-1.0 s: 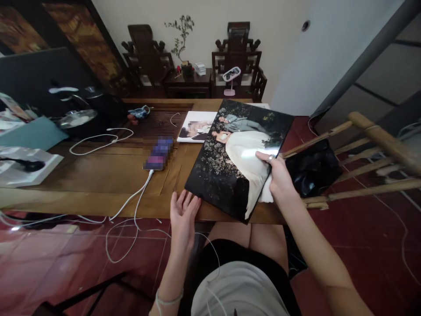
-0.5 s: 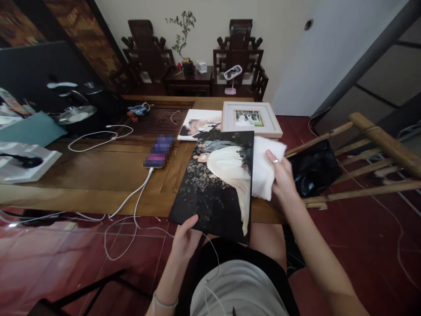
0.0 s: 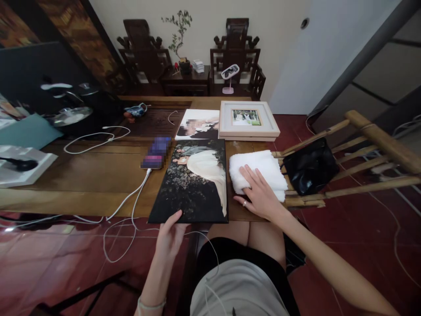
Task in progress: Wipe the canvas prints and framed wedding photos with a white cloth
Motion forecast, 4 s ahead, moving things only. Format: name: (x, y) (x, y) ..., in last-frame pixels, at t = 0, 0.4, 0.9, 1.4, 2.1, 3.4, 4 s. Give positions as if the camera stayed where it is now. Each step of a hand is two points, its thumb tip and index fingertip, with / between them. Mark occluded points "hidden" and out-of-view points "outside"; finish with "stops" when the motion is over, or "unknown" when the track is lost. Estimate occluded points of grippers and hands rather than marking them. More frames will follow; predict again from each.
dark wedding canvas print: (193, 178) (189, 179) (190, 180) (189, 180) (188, 176) (199, 125) (192, 133)
white wedding canvas print: (199, 124) (199, 124) (197, 123) (195, 122) (194, 93) (239, 107) (190, 116)
left hand: (181, 210)/(176, 204) (178, 211)/(171, 199) (179, 211)/(172, 200) (181, 212)/(171, 200) (182, 209)/(171, 196) (200, 137)/(193, 138) (195, 138)/(187, 137)
right hand: (238, 195)/(244, 195) (218, 147)/(213, 145) (204, 142)/(198, 133) (202, 134)/(193, 125) (221, 109)/(208, 96) (276, 133)/(259, 115) (202, 123)/(195, 119)

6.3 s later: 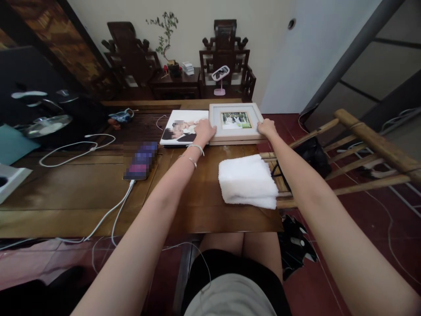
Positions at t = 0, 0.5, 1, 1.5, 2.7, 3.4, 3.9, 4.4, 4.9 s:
framed garden wedding photo: (236, 120) (245, 81) (219, 131) (185, 192) (175, 195) (220, 182) stops
white cloth: (247, 181) (247, 181) (247, 181) (251, 174) (256, 179) (293, 167) (294, 184) (256, 174) (246, 141)
left hand: (213, 125)/(209, 123) (191, 89)/(201, 95) unknown
right hand: (252, 122)/(259, 122) (281, 92)/(283, 100) (284, 183)/(281, 189) (261, 185)/(265, 188) (254, 205)/(244, 204) (296, 188)/(299, 193) (300, 169)/(313, 182) (267, 188)/(252, 191) (248, 159)/(231, 155)

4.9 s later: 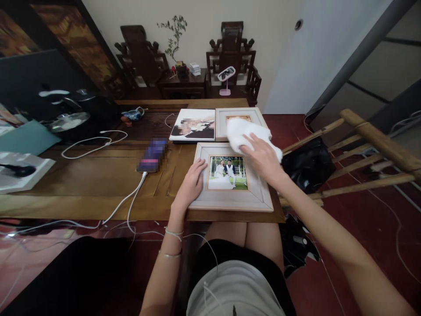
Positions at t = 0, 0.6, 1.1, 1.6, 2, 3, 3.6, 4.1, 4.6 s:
white cloth: (251, 138) (228, 144) (269, 172) (257, 148) (268, 193) (260, 194) (247, 143) (253, 189) (247, 145)
right hand: (253, 155)/(236, 150) (224, 155)/(218, 156) (267, 186)/(251, 184) (258, 162)/(244, 158) (271, 209)/(249, 204) (257, 213)/(238, 209) (249, 155)/(232, 153) (257, 210)/(233, 205) (245, 159)/(232, 152)

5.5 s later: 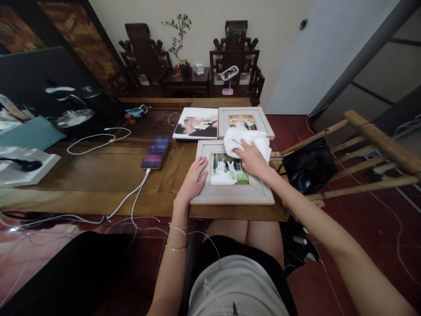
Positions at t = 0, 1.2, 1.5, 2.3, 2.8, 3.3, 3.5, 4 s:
white cloth: (247, 144) (225, 155) (241, 180) (274, 184) (269, 149) (232, 141) (259, 140) (280, 188)
left hand: (207, 172)/(211, 161) (201, 164)/(201, 152) (205, 167)/(208, 159) (204, 169)/(208, 162) stops
right hand: (247, 159)/(231, 152) (211, 169)/(206, 168) (233, 199)/(223, 200) (264, 200)/(252, 201) (263, 160)/(249, 158) (229, 152)/(220, 155) (256, 151)/(244, 154) (279, 205)/(258, 202)

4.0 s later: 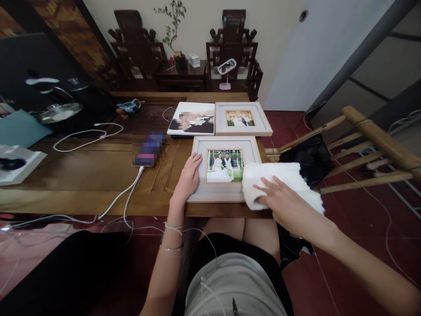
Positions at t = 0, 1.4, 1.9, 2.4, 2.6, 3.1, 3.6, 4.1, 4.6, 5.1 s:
white cloth: (278, 185) (247, 156) (247, 166) (243, 179) (244, 152) (247, 179) (236, 156) (236, 170) (225, 164) (222, 160)
left hand: (198, 167)/(205, 158) (198, 167)/(206, 158) (199, 167)/(205, 156) (199, 167)/(205, 156) (199, 167)/(205, 157) (199, 167)/(205, 157) (199, 167)/(205, 157) (199, 167)/(206, 157) (197, 165)/(203, 153) (195, 162)/(196, 147)
right hand: (276, 202)/(255, 199) (248, 171)/(230, 165) (243, 182)/(232, 181) (246, 199)/(223, 193) (247, 168)/(227, 161) (246, 197)/(230, 197) (237, 170)/(220, 168) (231, 187)/(222, 185) (217, 180)/(209, 178) (204, 176)/(202, 173)

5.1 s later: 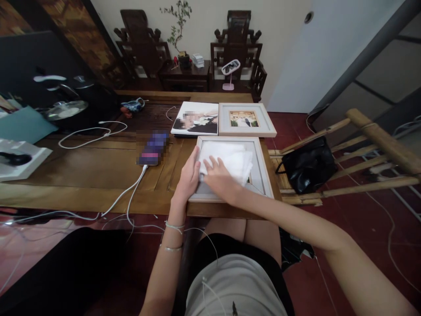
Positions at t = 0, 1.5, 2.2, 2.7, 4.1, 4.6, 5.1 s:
white cloth: (226, 161) (276, 167) (232, 139) (271, 160) (255, 191) (249, 142) (249, 192)
left hand: (198, 161)/(199, 147) (204, 168)/(211, 159) (205, 168)/(212, 160) (201, 167)/(211, 158) stops
right hand: (207, 176)/(205, 173) (272, 181)/(257, 178) (227, 151)/(220, 153) (270, 176)/(255, 175) (254, 209)/(236, 208) (245, 157)/(231, 151) (250, 210)/(229, 208)

